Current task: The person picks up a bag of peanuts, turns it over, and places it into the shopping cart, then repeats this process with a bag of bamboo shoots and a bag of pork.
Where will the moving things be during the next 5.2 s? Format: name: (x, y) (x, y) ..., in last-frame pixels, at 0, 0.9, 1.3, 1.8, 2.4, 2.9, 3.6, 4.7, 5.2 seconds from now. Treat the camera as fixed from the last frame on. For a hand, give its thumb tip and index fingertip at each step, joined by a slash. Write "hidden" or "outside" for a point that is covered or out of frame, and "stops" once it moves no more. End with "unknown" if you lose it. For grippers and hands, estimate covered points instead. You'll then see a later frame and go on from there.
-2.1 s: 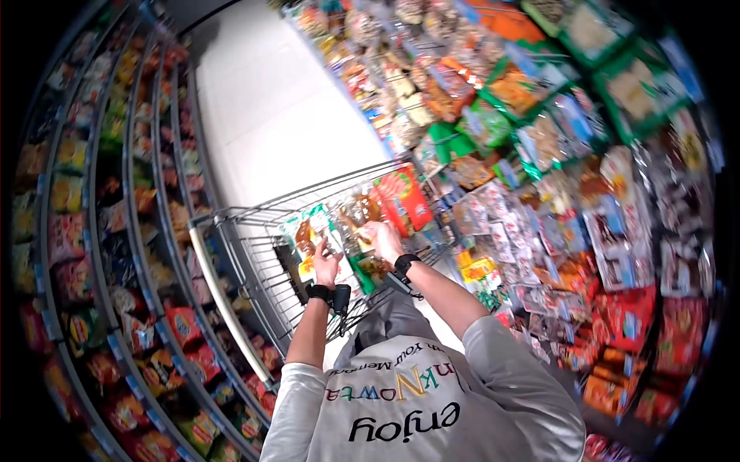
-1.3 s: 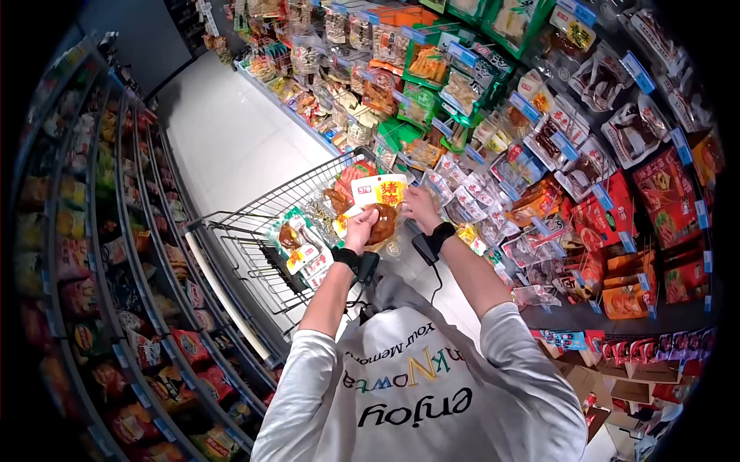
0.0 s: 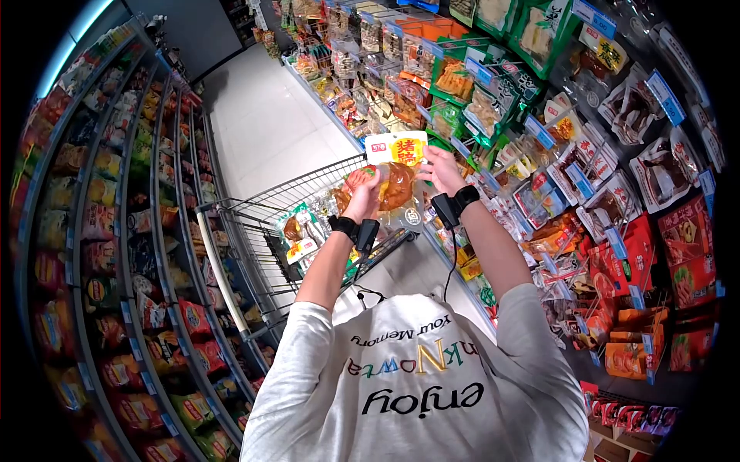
clear pork pack with white and yellow header: (395, 177) (490, 177) (516, 160) (518, 156) (548, 139) stops
clear pork pack with white and yellow header: (339, 200) (339, 200) (339, 200) (339, 200) (339, 200) (339, 200) (337, 204) (412, 188) (443, 169)
left hand: (382, 168)/(386, 170) (499, 144)/(497, 147) (529, 131)/(530, 132) (529, 126)/(532, 126) (486, 142)/(490, 139) (336, 229)/(339, 229) (316, 238)/(320, 238) (402, 172)/(406, 175) (424, 146)/(423, 159)
right hand: (427, 145)/(420, 146) (518, 153)/(515, 153) (557, 148)/(555, 145) (559, 141)/(552, 144) (511, 148)/(508, 149) (381, 202)/(378, 202) (347, 223)/(346, 224) (444, 159)/(440, 162) (475, 155)/(466, 154)

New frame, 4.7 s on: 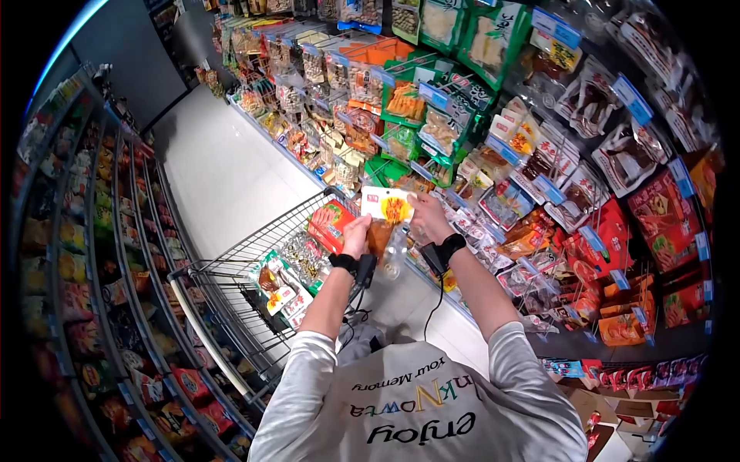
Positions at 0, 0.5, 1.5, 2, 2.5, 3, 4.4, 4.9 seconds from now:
clear pork pack with white and yellow header: (383, 228) (411, 204) (452, 206) (482, 175) (485, 170) (495, 162) hidden (506, 145)
left hand: (370, 213)/(374, 215) (389, 185)/(390, 199) (453, 175)/(453, 175) (486, 143)/(488, 143) (486, 144)/(491, 141) (495, 133)/(491, 135) (282, 291)/(286, 292) (284, 277)/(294, 283)
right hand: (411, 194)/(407, 197) (442, 186)/(433, 185) (482, 185)/(479, 182) (513, 161)/(512, 155) (516, 156)/(514, 153) (521, 150)/(527, 158) (324, 252)/(325, 255) (353, 257)/(349, 256)

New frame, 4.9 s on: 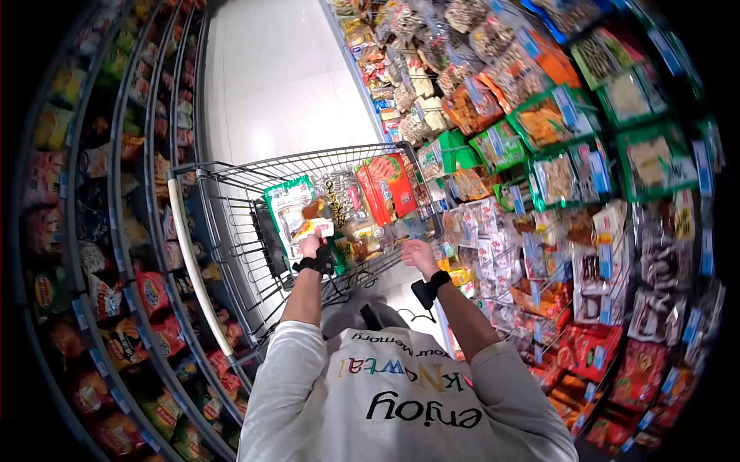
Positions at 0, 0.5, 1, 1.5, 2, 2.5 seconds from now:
clear pork pack with white and yellow header: (311, 219) (447, 249) (496, 330) (495, 310) (503, 320) (508, 307)
left hand: (314, 223)/(323, 235) (444, 233)/(446, 228) (474, 290)/(467, 288) (452, 266)/(454, 266) (463, 284)/(464, 282) (478, 260)/(478, 254)
right hand: (409, 246)/(404, 241) (484, 260)/(483, 255) (504, 293)/(501, 285) (519, 279)/(512, 271) (531, 276)/(523, 270) (536, 276)/(531, 269)

